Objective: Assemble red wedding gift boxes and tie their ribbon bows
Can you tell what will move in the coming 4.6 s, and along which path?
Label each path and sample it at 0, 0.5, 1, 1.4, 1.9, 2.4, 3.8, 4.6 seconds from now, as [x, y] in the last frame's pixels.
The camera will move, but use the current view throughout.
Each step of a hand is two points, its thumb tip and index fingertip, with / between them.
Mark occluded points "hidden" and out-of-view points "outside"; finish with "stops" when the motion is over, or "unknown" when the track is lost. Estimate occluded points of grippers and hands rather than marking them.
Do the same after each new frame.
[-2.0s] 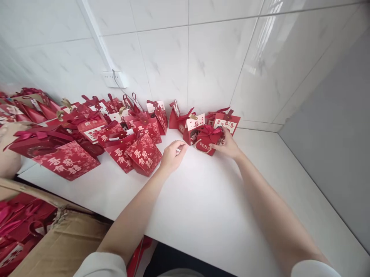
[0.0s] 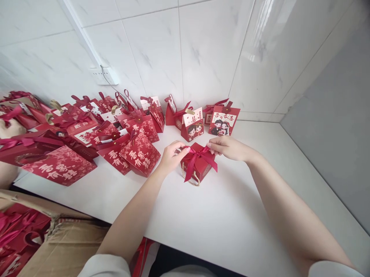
red gift box with ribbon bow and gold rope handles: [198, 162] [197, 164] [195, 164] [197, 164] [198, 162] [198, 162] [191, 144] [190, 152]
left hand: [189, 148]/[189, 152] [190, 149]/[191, 149] [189, 148]/[187, 153] [189, 147]/[187, 153] [183, 144]/[185, 143] [189, 148]/[190, 153] [181, 143]/[182, 133] [179, 138]/[179, 135]
right hand: [208, 145]/[215, 154] [201, 152]/[199, 152] [200, 155]/[201, 156] [202, 153]/[201, 153] [214, 144]/[205, 141] [208, 139]/[206, 144] [205, 141]/[202, 126] [209, 132]/[208, 135]

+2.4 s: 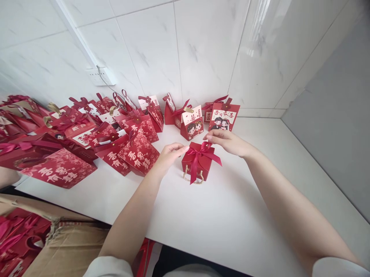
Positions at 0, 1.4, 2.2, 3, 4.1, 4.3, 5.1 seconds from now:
red gift box with ribbon bow and gold rope handles: [198, 161] [190, 143] [189, 151] [190, 151] [189, 154] [187, 155] [188, 163]
left hand: [189, 147]/[189, 152] [180, 142]/[181, 132] [178, 138]/[178, 134] [190, 146]/[190, 145] [180, 144]/[179, 142] [180, 142]/[181, 144] [180, 151]/[182, 145]
right hand: [207, 138]/[205, 142] [204, 140]/[201, 125] [208, 131]/[207, 133] [179, 163]/[180, 172] [203, 140]/[196, 131] [200, 145]/[192, 135] [200, 155]/[197, 157]

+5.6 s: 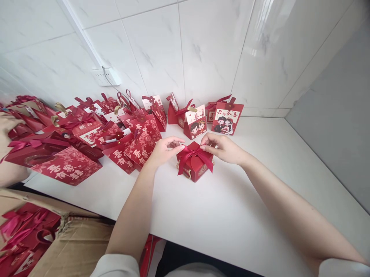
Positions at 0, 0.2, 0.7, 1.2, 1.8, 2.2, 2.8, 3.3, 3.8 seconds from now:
left hand: [185, 147]/[185, 144] [193, 151]/[192, 148] [196, 153]/[195, 153] [194, 154]/[195, 155] [185, 143]/[188, 143] [186, 152]/[188, 151] [187, 149]/[184, 150] [186, 146]/[177, 153] [183, 142]/[177, 149]
right hand: [203, 147]/[204, 149] [202, 148]/[204, 151] [203, 148]/[205, 152] [205, 149]/[207, 151] [210, 142]/[207, 142] [203, 153]/[204, 153] [204, 143]/[206, 143] [204, 140]/[212, 148] [206, 136]/[215, 145]

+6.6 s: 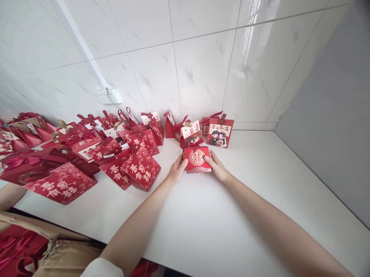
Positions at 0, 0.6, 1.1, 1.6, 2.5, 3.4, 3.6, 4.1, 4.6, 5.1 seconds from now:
red gift box with ribbon bow and gold rope handles: [197, 159] [195, 158] [212, 152] [215, 156] [216, 156] [215, 161] [215, 164] [210, 164] [210, 139] [222, 132]
left hand: [187, 158]/[190, 152] [185, 156]/[188, 152] [201, 151]/[200, 142] [205, 158]/[207, 148] [205, 155]/[208, 148] [202, 164]/[202, 154] [198, 156]/[198, 154] [182, 139]/[186, 142] [173, 132]/[172, 132] [177, 126]/[179, 127]
right hand: [205, 156]/[203, 149] [207, 154]/[202, 148] [220, 152]/[214, 145] [224, 160]/[219, 149] [226, 159]/[220, 154] [230, 156]/[224, 152] [226, 167]/[224, 158] [226, 168]/[225, 165] [257, 134]/[261, 140] [276, 128]/[279, 132]

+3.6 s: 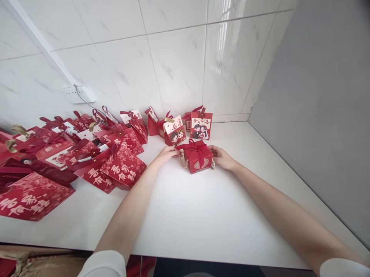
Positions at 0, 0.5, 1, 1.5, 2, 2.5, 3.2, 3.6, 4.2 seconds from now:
red gift box with ribbon bow and gold rope handles: [197, 157] [192, 158] [191, 134] [200, 126] [204, 137] [203, 143] [203, 154] [204, 161] [204, 163]
left hand: [181, 152]/[181, 150] [164, 136]/[168, 139] [154, 130]/[154, 130] [158, 124]/[159, 125] [163, 134]/[162, 138] [162, 139]/[161, 142] [202, 171]/[199, 162] unknown
right hand: [207, 158]/[205, 151] [207, 159]/[206, 157] [230, 126]/[233, 130] [244, 119]/[247, 123] [246, 127]/[251, 132] [246, 136]/[252, 140] [218, 138]/[212, 134] [220, 154]/[213, 137] [214, 180]/[224, 151]

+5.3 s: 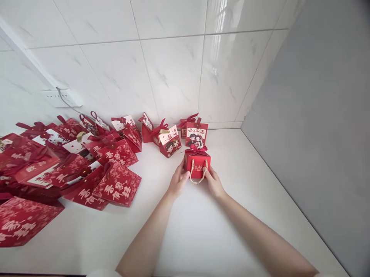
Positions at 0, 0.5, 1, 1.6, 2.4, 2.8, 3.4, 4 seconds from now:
red gift box with ribbon bow and gold rope handles: [197, 164] [187, 171] [190, 170] [192, 172] [190, 169] [188, 172] [189, 175] [190, 176]
left hand: [188, 171]/[186, 158] [168, 170]/[170, 158] [181, 173]/[183, 163] [182, 175]/[183, 165] [182, 174]/[180, 162] [180, 174]/[166, 156] [167, 166]/[172, 160] [203, 187]/[196, 157]
right hand: [204, 168]/[198, 161] [215, 170]/[217, 164] [199, 176]/[199, 160] [202, 177]/[201, 161] [212, 170]/[204, 160] [217, 165]/[207, 162] [215, 168]/[209, 157] [217, 165]/[208, 161]

